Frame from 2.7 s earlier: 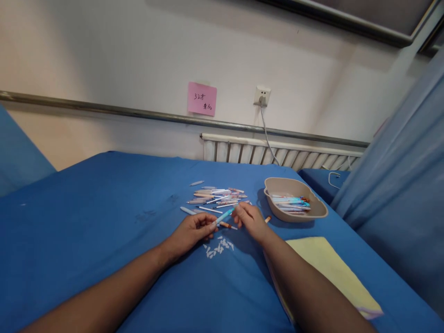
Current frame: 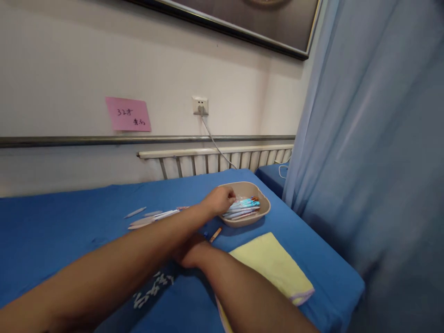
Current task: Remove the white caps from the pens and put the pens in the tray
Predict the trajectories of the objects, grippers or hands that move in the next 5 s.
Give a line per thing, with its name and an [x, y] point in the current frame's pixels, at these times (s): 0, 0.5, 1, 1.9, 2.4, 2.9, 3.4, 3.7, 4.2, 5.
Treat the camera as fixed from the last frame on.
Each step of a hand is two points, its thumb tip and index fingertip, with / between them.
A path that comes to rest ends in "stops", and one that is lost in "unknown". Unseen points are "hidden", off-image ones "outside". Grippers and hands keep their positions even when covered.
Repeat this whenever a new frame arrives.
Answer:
pale lavender pen barrel: hidden [137, 278] [137, 278] [137, 278] [137, 278] [137, 281] [132, 273] [129, 269] [129, 270] [136, 286]
thin white pen refill: hidden [178, 245] [170, 252] [179, 251] [182, 249] [175, 240] [170, 246] [164, 254] [163, 256] hidden
left hand: [234, 200]/[234, 200] [102, 266]/[109, 260] [104, 261]/[110, 256] [122, 268]/[130, 264] [105, 265]/[114, 257] [128, 289]/[138, 278] [123, 279]/[128, 279] [120, 275]/[125, 274] [119, 277]/[128, 272] [133, 291]/[140, 275]
right hand: [167, 251]/[163, 240] [187, 229]/[188, 235] [177, 251]/[178, 255] [189, 249]/[185, 247] [189, 250]/[186, 247] [181, 248]/[180, 246] [176, 246]/[174, 249] [174, 251]/[171, 255] [171, 254]/[169, 260] [150, 266]/[150, 264]

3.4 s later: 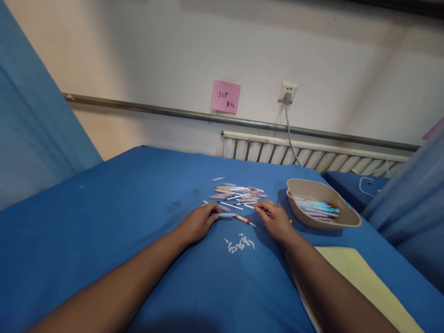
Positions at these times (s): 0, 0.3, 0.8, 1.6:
pale lavender pen barrel: [225, 215] [224, 211] [226, 211] [234, 225]
left hand: [221, 216]/[222, 217] [220, 213]/[220, 214] [221, 213]/[224, 213] [232, 227]/[236, 219]
right hand: [257, 209]/[253, 210] [255, 212]/[251, 214] [254, 214]/[251, 217] [246, 215]/[241, 214]

